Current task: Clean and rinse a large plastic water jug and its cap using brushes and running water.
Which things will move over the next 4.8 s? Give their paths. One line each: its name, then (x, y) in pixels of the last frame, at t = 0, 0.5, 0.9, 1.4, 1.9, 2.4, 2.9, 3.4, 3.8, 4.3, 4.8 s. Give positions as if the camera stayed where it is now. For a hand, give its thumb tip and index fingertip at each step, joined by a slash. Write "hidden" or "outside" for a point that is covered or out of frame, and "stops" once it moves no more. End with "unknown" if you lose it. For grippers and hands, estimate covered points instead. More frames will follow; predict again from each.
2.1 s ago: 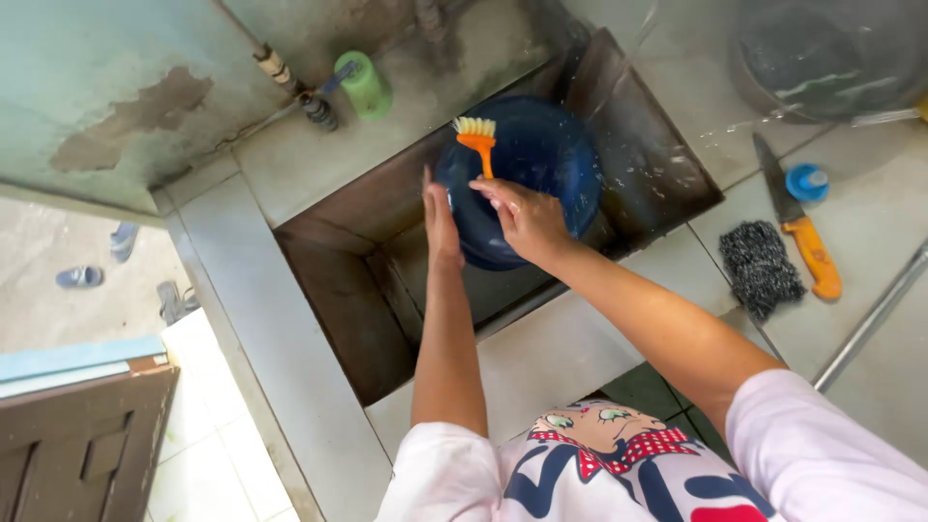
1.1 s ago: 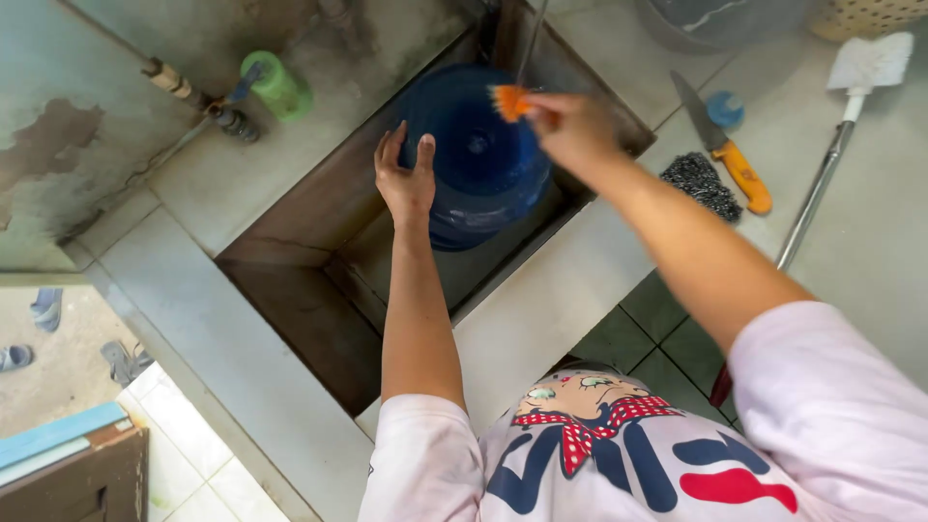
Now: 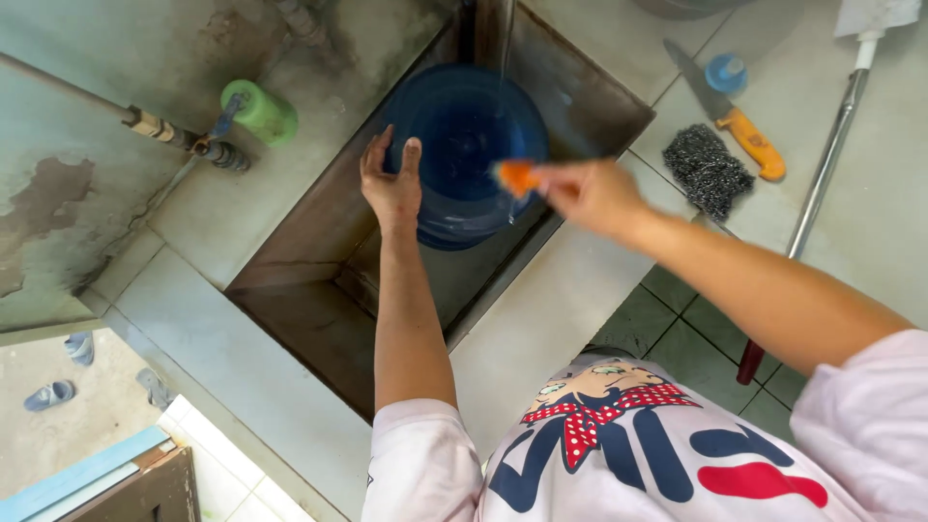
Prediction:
large blue plastic water jug: (464, 154) (472, 155) (483, 155) (502, 160) (473, 167) (449, 235) (467, 216) (473, 169) (498, 170) (474, 180) (474, 187)
small orange scrub brush: (525, 178) (471, 116) (494, 137) outside outside stops
left hand: (413, 141)/(391, 129) (433, 136)/(407, 123) (445, 125)/(419, 110) (492, 128)/(458, 104) (408, 162)/(379, 135) (386, 215)/(404, 196) (396, 184)/(393, 83) (419, 133)/(379, 115) (452, 147)/(420, 129) (521, 125)/(483, 94) (527, 134)/(499, 117)
right hand: (542, 180)/(535, 165) (497, 124)/(493, 118) (514, 145)/(509, 132) outside (480, 106)/(527, 56) (517, 131)/(515, 126) (611, 177)/(539, 174) (560, 141)/(558, 130) (540, 135)/(558, 122) (525, 170)/(536, 151) (528, 170)/(534, 141)

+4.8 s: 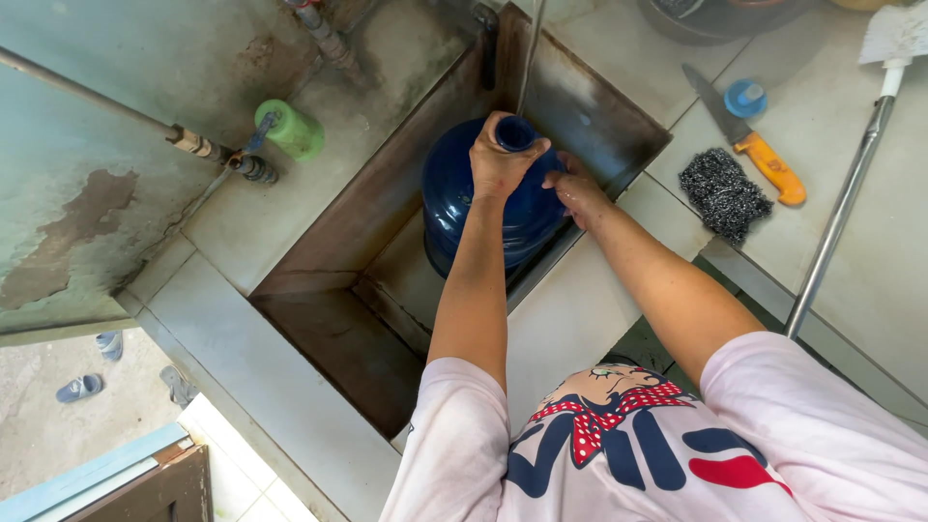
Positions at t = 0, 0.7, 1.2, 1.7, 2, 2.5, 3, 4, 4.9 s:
large blue plastic water jug: (493, 196) (504, 173) (509, 171) (509, 170) (508, 175) (512, 175) (505, 172) (440, 160) (423, 125)
left hand: (547, 144)/(520, 128) (550, 106)/(511, 85) (546, 100)/(513, 83) (565, 111)/(537, 95) (565, 116)/(540, 102) (568, 120)/(540, 104) (554, 119)/(527, 103) (211, 320)/(233, 298) (386, 197)/(414, 161)
right hand: (546, 181)/(553, 154) (532, 169)/(536, 131) (539, 180)/(536, 145) (546, 189)/(547, 153) (546, 191)/(547, 155) (549, 191)/(548, 157) (547, 193)/(556, 148) (637, 91)/(627, 81) unknown

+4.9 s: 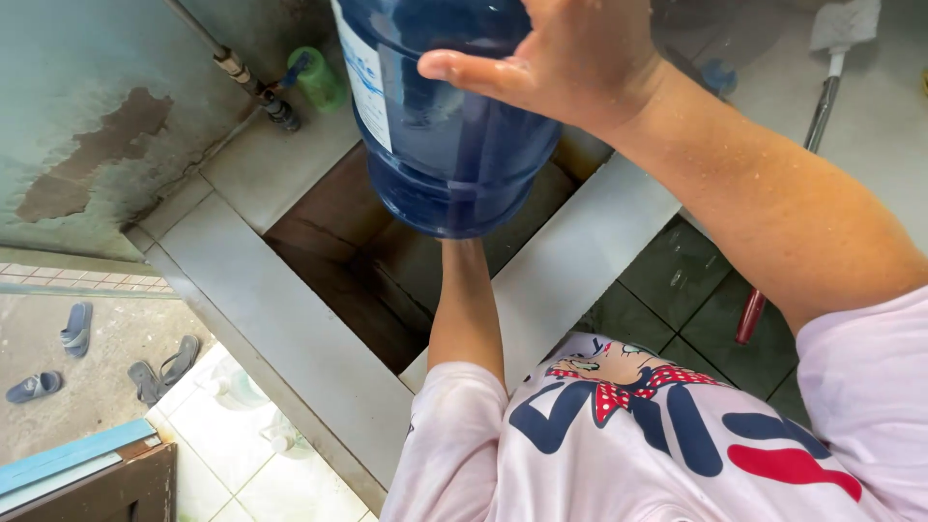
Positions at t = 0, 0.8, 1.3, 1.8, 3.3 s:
large blue plastic water jug: (450, 101) (474, 110) (501, 139) (523, 153) (517, 145)
left hand: (408, 164)/(435, 137) (382, 168)/(355, 182) (446, 98)/(416, 96) (565, 98)/(537, 75) (551, 95)/(523, 82)

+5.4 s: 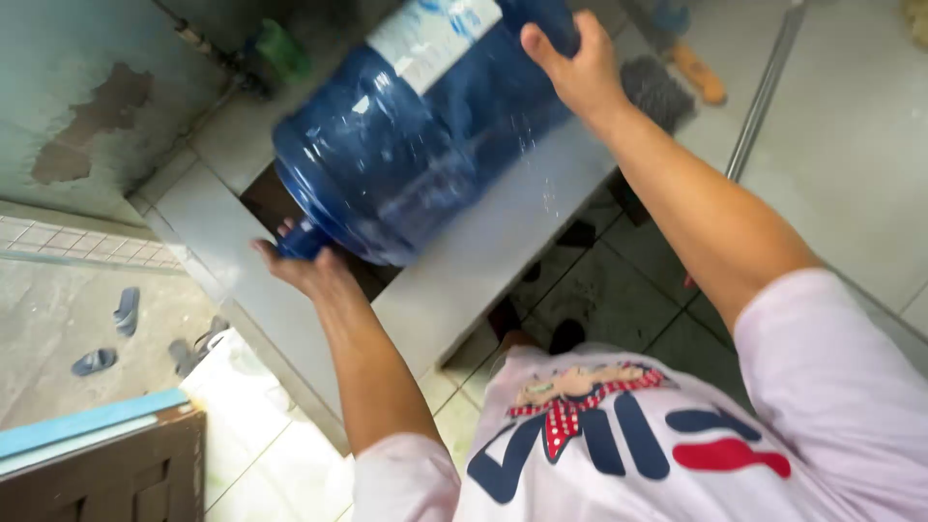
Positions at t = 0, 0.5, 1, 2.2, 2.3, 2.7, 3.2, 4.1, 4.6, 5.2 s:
large blue plastic water jug: (428, 123) (417, 146) (452, 157) (412, 209) (409, 213) (370, 175) (358, 186) (374, 180) (375, 178) (375, 199)
left hand: (241, 247)/(271, 235) (338, 243)/(369, 203) (404, 236)/(420, 242) unknown

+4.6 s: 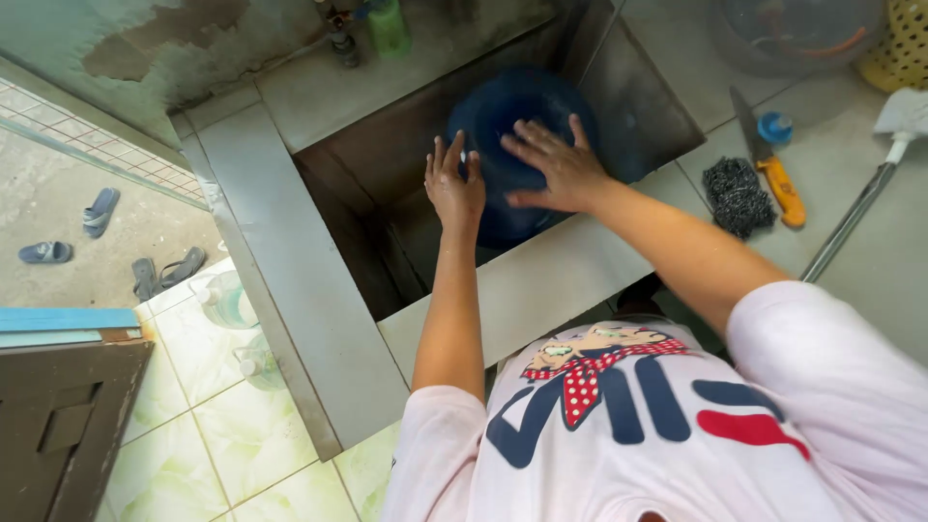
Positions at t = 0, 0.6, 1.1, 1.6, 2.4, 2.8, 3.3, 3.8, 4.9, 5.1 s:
large blue plastic water jug: (519, 154) (507, 173) (509, 173) (511, 174) (509, 173) (512, 168) (515, 170) (516, 162) (511, 156) (513, 153)
right hand: (508, 207)/(507, 139) (523, 227)/(520, 155) (525, 227)/(529, 152) (522, 230)/(527, 154) (520, 228)/(525, 153) (523, 225)/(528, 150) (531, 228)/(532, 153) (527, 227)/(530, 151) (524, 222)/(524, 146) (526, 217)/(527, 143)

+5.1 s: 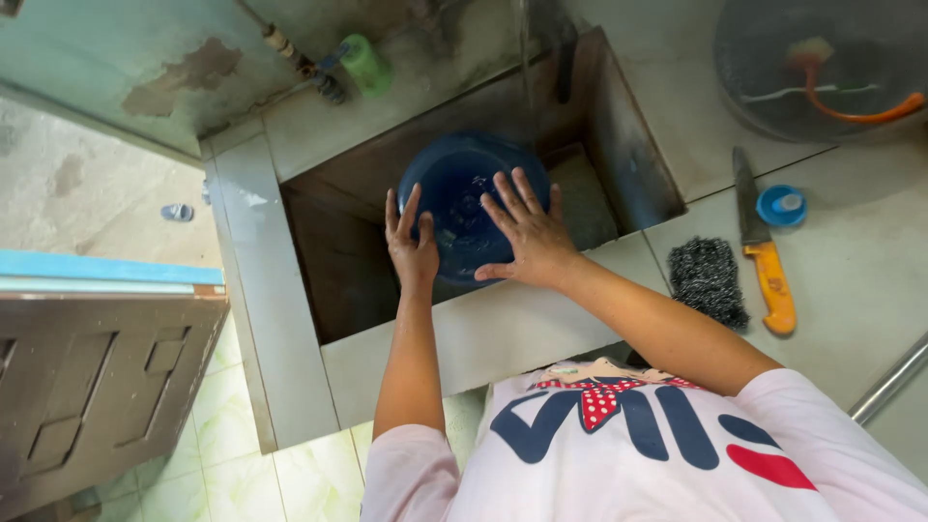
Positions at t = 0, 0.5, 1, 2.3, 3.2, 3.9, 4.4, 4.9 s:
large blue plastic water jug: (471, 207) (445, 208) (455, 229) (488, 298) (640, 321) outside outside outside
left hand: (426, 215)/(417, 188) (409, 215)/(393, 188) (396, 226)/(369, 207) (342, 210)/(394, 180) (478, 280)/(516, 234) outside outside outside
right hand: (477, 279)/(486, 195) (472, 271)/(488, 173) (481, 268)/(532, 188) (620, 301)/(578, 245) outside/(881, 252) outside outside outside

